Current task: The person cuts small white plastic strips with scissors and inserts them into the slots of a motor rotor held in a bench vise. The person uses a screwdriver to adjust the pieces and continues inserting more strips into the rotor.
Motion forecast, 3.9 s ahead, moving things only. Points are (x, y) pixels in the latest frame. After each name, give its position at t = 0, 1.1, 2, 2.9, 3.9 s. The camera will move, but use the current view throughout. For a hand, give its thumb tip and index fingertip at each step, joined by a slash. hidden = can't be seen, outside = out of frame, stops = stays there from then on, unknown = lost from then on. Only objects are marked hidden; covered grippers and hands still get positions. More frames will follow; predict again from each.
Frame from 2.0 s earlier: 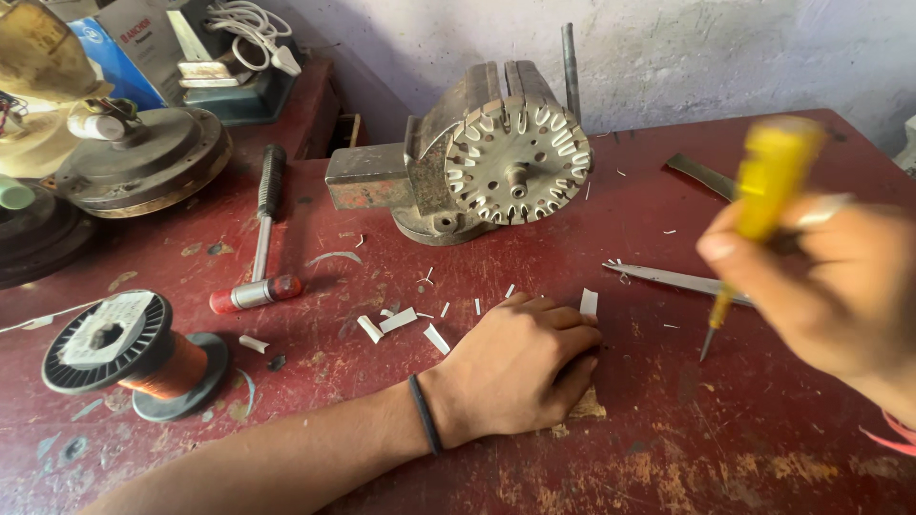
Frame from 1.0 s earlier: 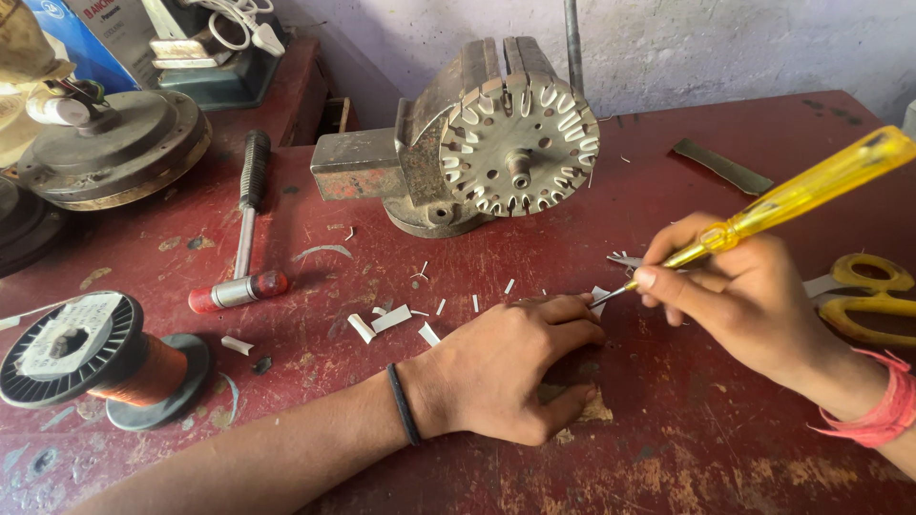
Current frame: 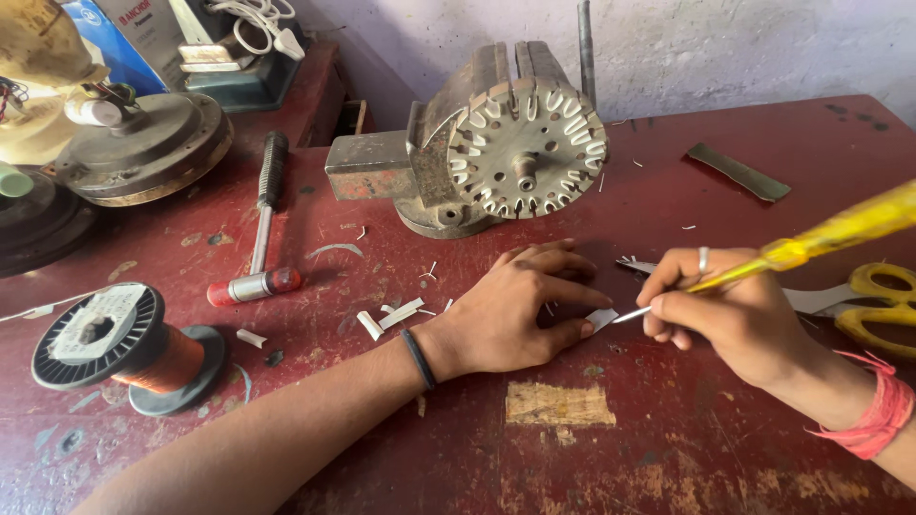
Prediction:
yellow-handled screwdriver: (787, 252) (770, 234) (670, 286) (627, 367) (627, 367)
yellow-handled scissors: (813, 300) (813, 300) (813, 300) (710, 282) (727, 330)
small white plastic strip: (601, 319) (602, 318) (602, 304) (587, 265) (597, 305)
left hand: (586, 336)/(607, 304) (582, 335)/(601, 312) (580, 311)/(578, 299) (564, 274)/(576, 258) (557, 303)/(583, 293)
right hand: (658, 302)/(647, 309) (647, 287)/(647, 301) (662, 314)/(682, 313) (715, 297)/(709, 279) (693, 341)/(724, 333)

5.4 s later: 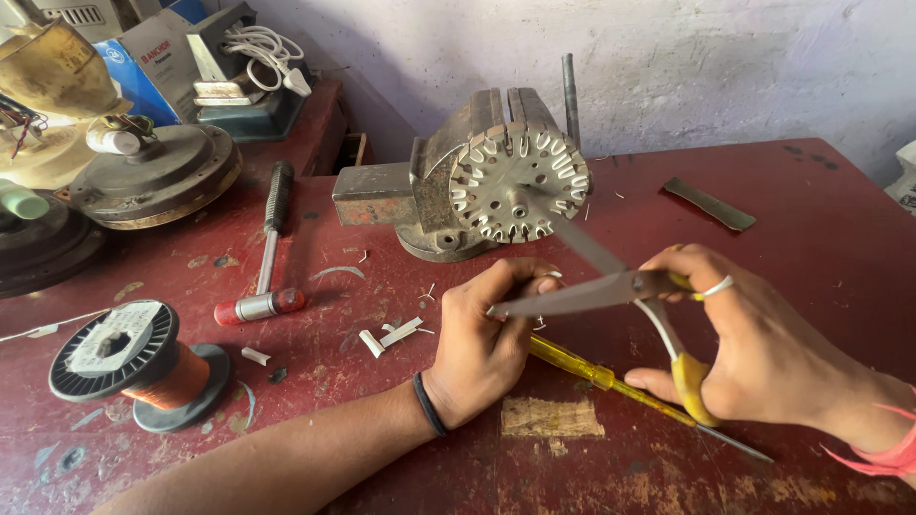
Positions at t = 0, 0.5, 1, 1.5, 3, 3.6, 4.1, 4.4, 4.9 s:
yellow-handled scissors: (638, 283) (610, 302) (613, 308) (615, 309) (651, 274) (676, 249) (621, 282) (610, 298) (609, 308)
small white plastic strip: (554, 275) hidden hidden hidden (559, 299) (535, 279) (535, 271) (545, 281) (553, 291)
left hand: (540, 291)/(550, 275) (542, 305)/(551, 297) (538, 310)/(551, 300) (535, 313)/(545, 304) (551, 307)/(543, 303) (538, 281)/(534, 268) (530, 286)/(538, 278) (535, 294)/(542, 291) (541, 303)/(548, 298)
right hand: (635, 382)/(654, 275) (629, 384)/(632, 293) (646, 377)/(629, 308) (658, 373)/(632, 302) (662, 342)/(663, 275) (657, 331)/(672, 257) (632, 359)/(632, 269) (628, 370)/(625, 297) (631, 382)/(623, 301)

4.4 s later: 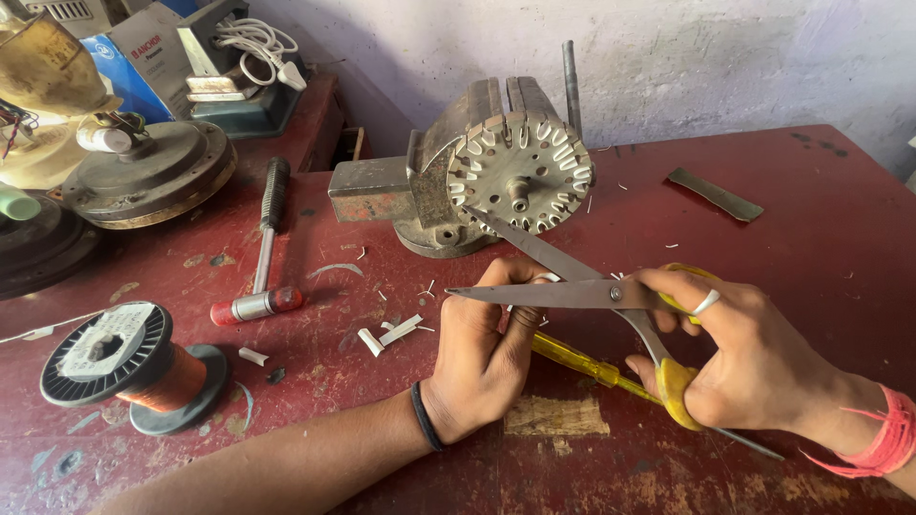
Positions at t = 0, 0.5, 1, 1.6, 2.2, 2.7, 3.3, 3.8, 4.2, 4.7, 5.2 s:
yellow-handled scissors: (615, 293) (614, 304) (617, 308) (616, 306) (618, 303) (738, 168) (717, 220) (694, 260) (667, 273) (650, 274) (643, 276)
small white plastic strip: (548, 278) (556, 287) (551, 291) hidden hidden (525, 271) (539, 276) (551, 279) (559, 284) (562, 281) (611, 311)
left hand: (538, 291)/(545, 288) (544, 300)/(551, 295) (540, 306)/(547, 299) (536, 303)/(544, 302) (537, 303)/(545, 304) (526, 272)/(547, 250) (548, 280)/(551, 269) (549, 300)/(554, 261) (561, 304)/(560, 268) (556, 279)/(560, 290) (610, 343)/(612, 330)
right hand: (634, 367)/(631, 292) (637, 379)/(629, 296) (646, 379)/(625, 304) (651, 373)/(625, 303) (661, 370)/(631, 310) (699, 275)/(739, 192) (758, 302)/(773, 229) (722, 332)/(733, 272) (703, 356)/(705, 290) (712, 360)/(708, 302) (632, 362)/(633, 313)

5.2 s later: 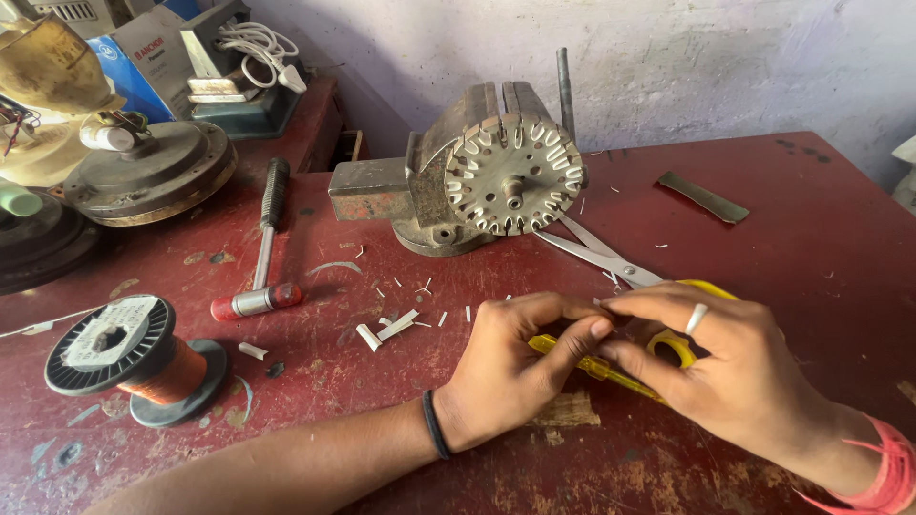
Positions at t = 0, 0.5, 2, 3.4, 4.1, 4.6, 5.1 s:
small white plastic strip: (600, 303) (605, 308) (607, 324) (495, 145) (494, 138) stops
left hand: (598, 332)/(601, 321) (602, 338)/(600, 327) (591, 332)/(593, 296) (557, 311)/(547, 296) (558, 318)/(548, 304) (557, 315)/(557, 291) (558, 308)/(557, 283)
right hand: (620, 352)/(621, 305) (624, 341)/(627, 318) (630, 337)/(666, 322) (495, 154)/(510, 164) (487, 148)/(502, 158) (510, 144)/(519, 69) (506, 165)/(492, 72)

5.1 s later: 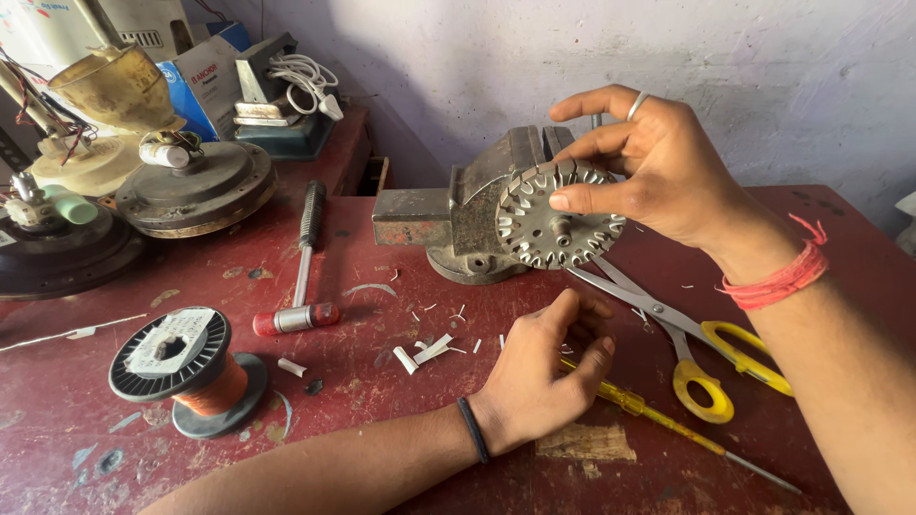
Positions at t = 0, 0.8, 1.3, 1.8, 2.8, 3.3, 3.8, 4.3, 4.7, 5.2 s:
right hand: (562, 207)/(552, 123) (574, 195)/(563, 115) (564, 198)/(563, 126) (579, 199)/(573, 164) (561, 201)/(564, 144) (561, 199)/(568, 135) (559, 200)/(568, 132) (643, 156)/(635, 86) (574, 211)/(566, 139) (573, 205)/(573, 134)

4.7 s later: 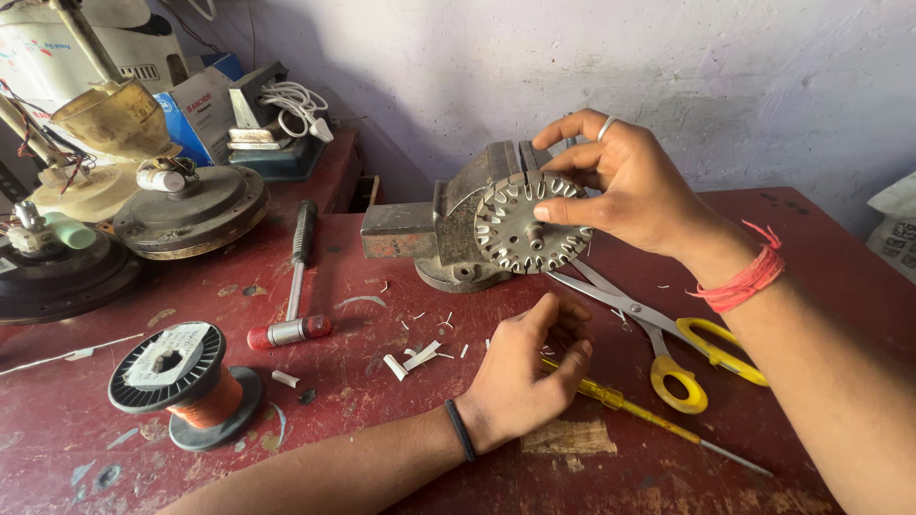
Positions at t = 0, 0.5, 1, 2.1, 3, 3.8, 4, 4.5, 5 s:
yellow-handled screwdriver: (624, 405) (624, 405) (624, 405) (624, 405) (624, 405) (637, 384) (634, 402) (625, 421) (629, 433)
flat white plastic strip: (422, 355) (422, 355) (422, 355) (422, 355) (422, 355) (422, 355) (422, 361) (467, 375) (469, 385)
left hand: (582, 349)/(582, 322) (581, 348)/(581, 321) (581, 349)/(580, 321) (576, 365)/(586, 351) (405, 379)/(400, 355) (397, 382)/(410, 346) (403, 386)/(399, 350) (461, 382)/(464, 374) (431, 375)/(451, 355)
right hand: (544, 216)/(534, 151) (543, 211)/(541, 147) (533, 207)/(539, 146) (684, 111)/(688, 117) (656, 351)/(652, 328) (637, 395)/(625, 363) (640, 418)/(635, 390) (630, 443)/(634, 413) (631, 453)/(626, 420)

